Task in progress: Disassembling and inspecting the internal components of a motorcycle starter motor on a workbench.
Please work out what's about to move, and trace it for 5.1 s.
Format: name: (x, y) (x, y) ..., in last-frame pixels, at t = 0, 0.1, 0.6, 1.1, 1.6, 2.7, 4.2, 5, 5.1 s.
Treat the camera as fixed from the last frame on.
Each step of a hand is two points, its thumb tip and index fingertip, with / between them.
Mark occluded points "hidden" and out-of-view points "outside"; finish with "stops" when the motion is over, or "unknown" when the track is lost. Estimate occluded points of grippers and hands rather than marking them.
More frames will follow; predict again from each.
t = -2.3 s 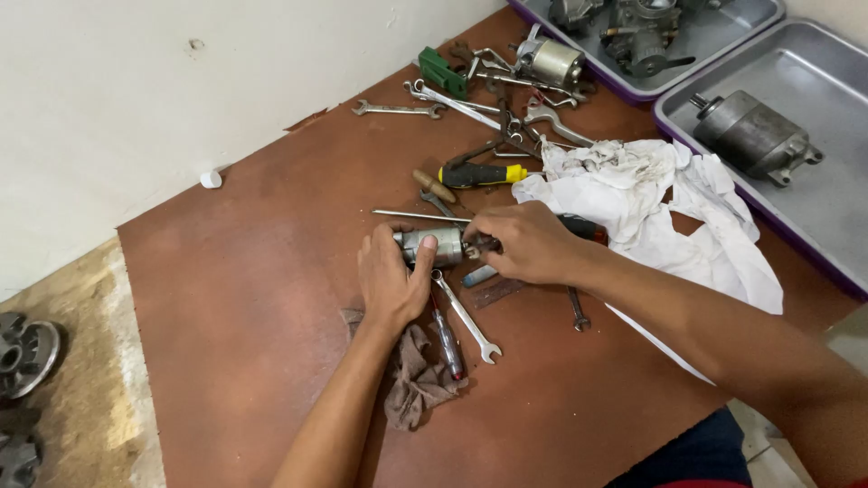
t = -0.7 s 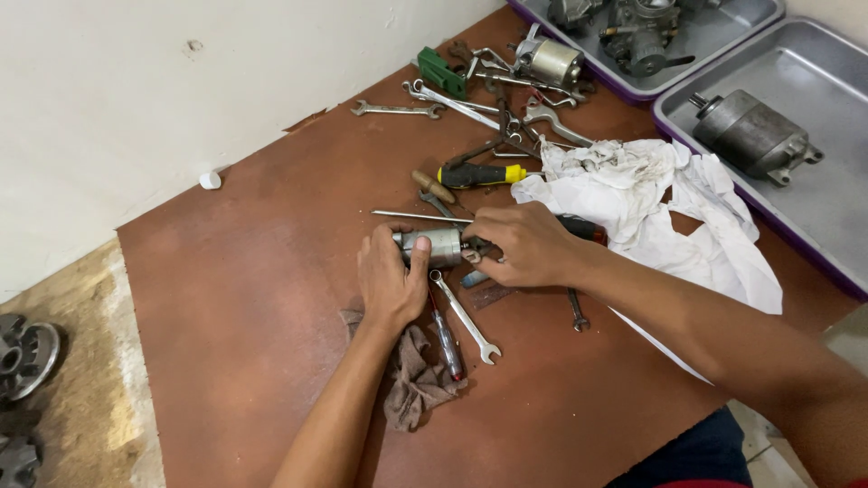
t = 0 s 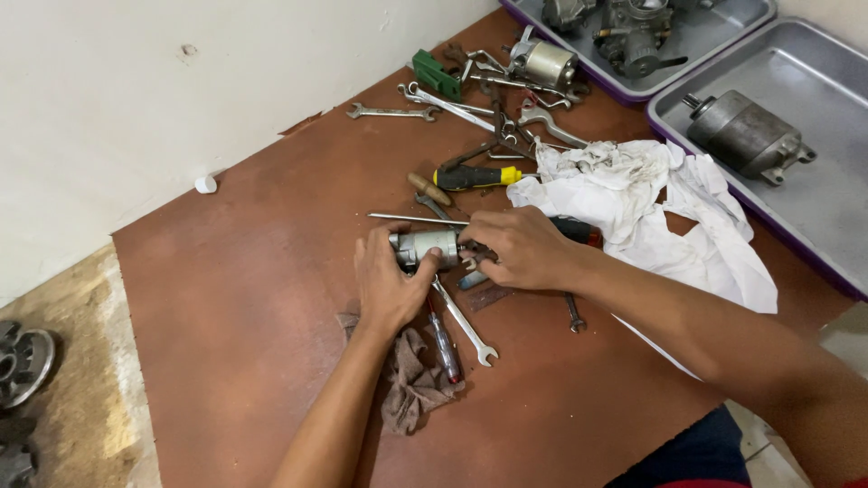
small combination wrench: (479, 259) (479, 259) (480, 258) (480, 260) (480, 262) (484, 259) (521, 228) (488, 252) (484, 255)
long thin motor bolt: (464, 245) (464, 245) (465, 245) (465, 246) (465, 246) (466, 245) (489, 237) (474, 290) (474, 289)
right hand: (478, 255)/(470, 244) (477, 256)/(473, 241) (478, 257)/(472, 240) (479, 257)/(473, 241) (479, 257)/(475, 244) (485, 254)/(467, 236) (524, 227)/(511, 224) (499, 273)/(502, 260) (484, 265)/(490, 244)

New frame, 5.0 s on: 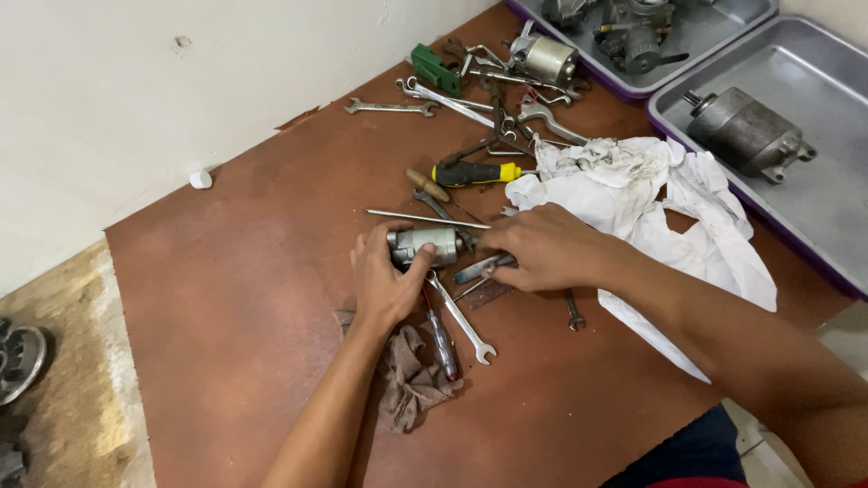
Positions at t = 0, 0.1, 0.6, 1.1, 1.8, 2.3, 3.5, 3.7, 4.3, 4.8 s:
small combination wrench: (485, 251) (481, 254) (477, 261) (471, 260) (483, 188) (458, 232) hidden hidden (475, 202) (458, 179)
left hand: (429, 253)/(410, 230) (423, 248)/(411, 229) (417, 247)/(412, 231) (429, 254)/(409, 229) (433, 258)/(408, 230) (422, 260)/(408, 243) (404, 250)/(389, 236) (416, 254)/(402, 243) (420, 262)/(400, 250) (430, 270)/(404, 248)
right hand: (495, 272)/(499, 259) (481, 264)/(486, 243) (467, 269)/(463, 230) (461, 266)/(456, 228) (481, 192)/(463, 202) (450, 285)/(449, 243) (441, 258)/(436, 235) (445, 262)/(440, 244) (468, 209)/(485, 242) (449, 196)/(451, 212)

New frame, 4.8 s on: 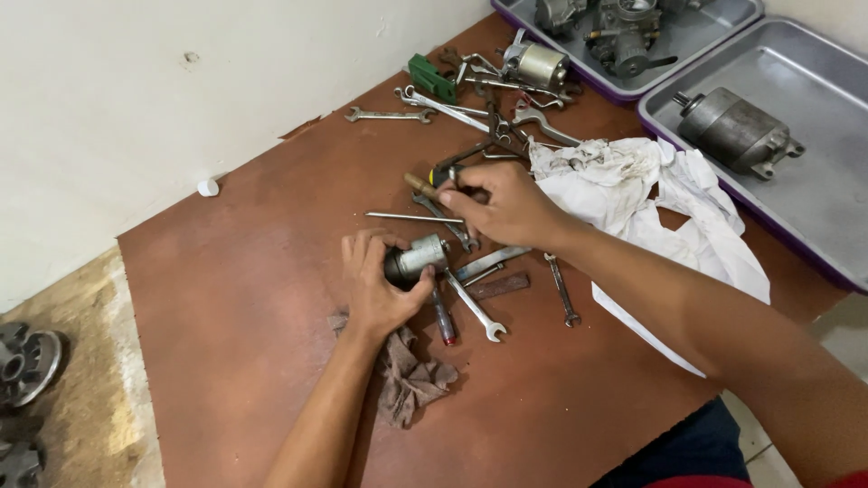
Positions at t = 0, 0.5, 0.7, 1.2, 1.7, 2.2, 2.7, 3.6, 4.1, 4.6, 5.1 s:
silver cylindrical starter motor: (416, 260) (417, 261) (416, 262) (418, 260) (422, 256) (419, 252) (421, 251) (419, 251) (420, 251) (426, 248) (421, 240)
small combination wrench: (454, 182) (432, 204) (431, 210) (433, 208) (432, 206) (458, 261) (457, 249) (436, 192) (470, 219) (435, 192) (452, 200)
left hand: (431, 271)/(404, 250) (433, 273)/(406, 247) (433, 273)/(407, 248) (435, 272)/(414, 241) (438, 265)/(418, 235) (441, 260)/(417, 233) (442, 257)/(417, 231) (439, 258)/(416, 229) (438, 258)/(416, 229) (443, 259)/(420, 230) (441, 251)/(420, 220)
right hand: (446, 198)/(448, 213) (416, 189)/(427, 204) (414, 193)/(425, 206) (418, 198)/(428, 209) (413, 190)/(420, 202) (462, 275)/(452, 270) (464, 275)/(454, 262) (433, 191)/(410, 155) (463, 215)/(453, 184) (427, 179)/(405, 160) (451, 236)/(425, 223)

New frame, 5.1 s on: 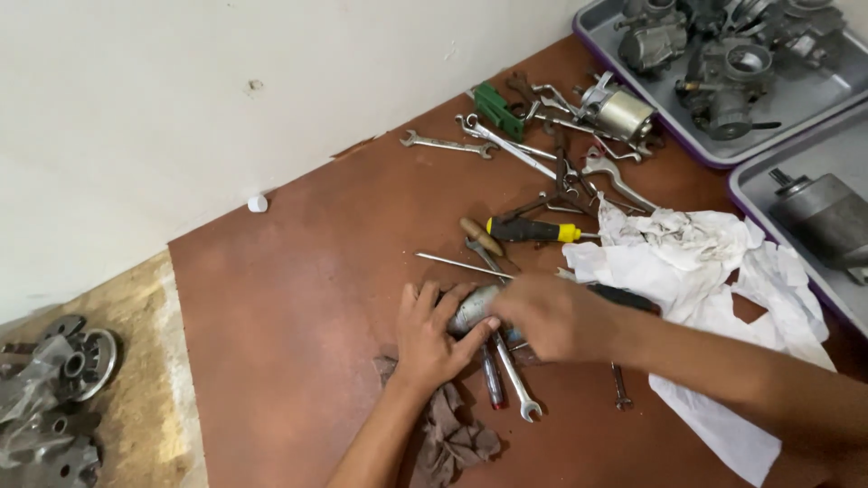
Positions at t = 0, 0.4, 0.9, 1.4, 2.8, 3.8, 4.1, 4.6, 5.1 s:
small combination wrench: (512, 276) (528, 291) (489, 260) (532, 290) (498, 260) (537, 266) (497, 261) (502, 274) (533, 296)
right hand: (507, 314)/(482, 300) (537, 287)/(526, 282) (487, 265)/(476, 234) (548, 295)/(535, 283) (483, 238)/(479, 249) (531, 251)/(514, 231) (489, 239)/(475, 227) (490, 267)/(477, 242) (524, 295)/(508, 276)

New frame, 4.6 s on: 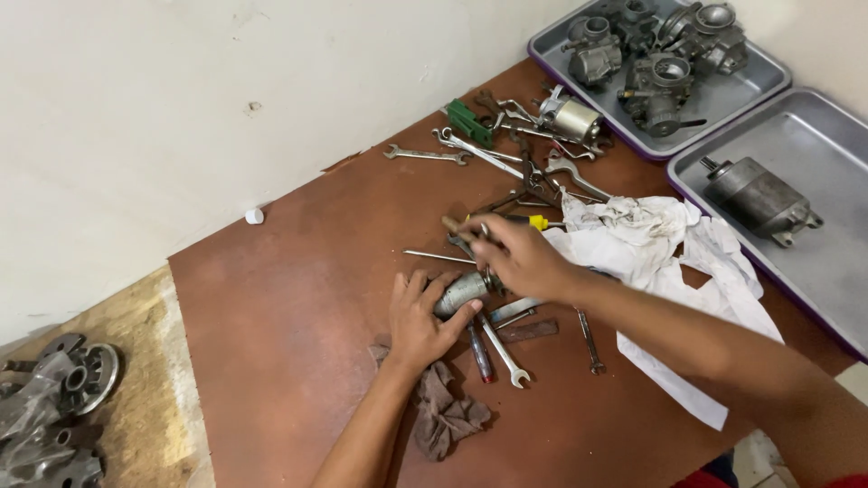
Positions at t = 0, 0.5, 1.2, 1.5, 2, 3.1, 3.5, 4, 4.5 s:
small combination wrench: (487, 249) (515, 269) (504, 274) (502, 276) (506, 278) (507, 280) (509, 277) (508, 279) (509, 285)
right hand: (476, 244)/(463, 224) (507, 268)/(492, 254) (497, 286)/(501, 280) stops

